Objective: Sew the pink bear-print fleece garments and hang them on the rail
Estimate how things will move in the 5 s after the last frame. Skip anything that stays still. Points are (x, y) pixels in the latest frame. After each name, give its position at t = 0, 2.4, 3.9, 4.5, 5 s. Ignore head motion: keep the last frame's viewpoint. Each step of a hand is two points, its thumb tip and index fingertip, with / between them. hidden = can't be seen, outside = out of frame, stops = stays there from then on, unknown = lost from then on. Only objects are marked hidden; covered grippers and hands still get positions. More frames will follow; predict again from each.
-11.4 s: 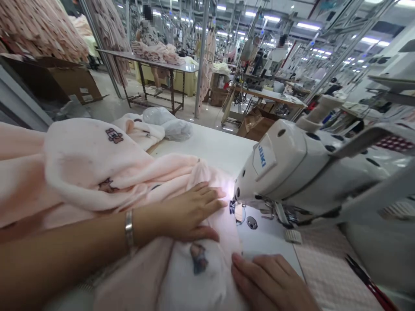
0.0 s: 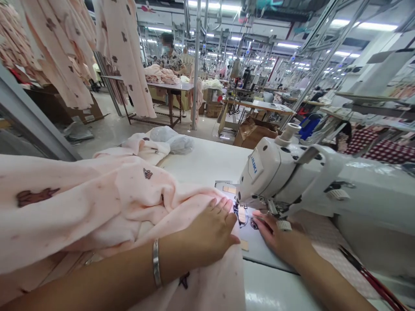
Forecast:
pink bear-print fleece garment: (133, 212) (169, 180) (148, 194) stops
left hand: (239, 241)/(231, 221) (225, 182)/(231, 184) (236, 242)/(225, 239) (230, 223)/(234, 202) (232, 224)/(234, 214)
right hand: (263, 221)/(259, 220) (253, 229)/(243, 223) (237, 245)/(237, 249) (239, 238)/(235, 237) (243, 242)/(235, 240)

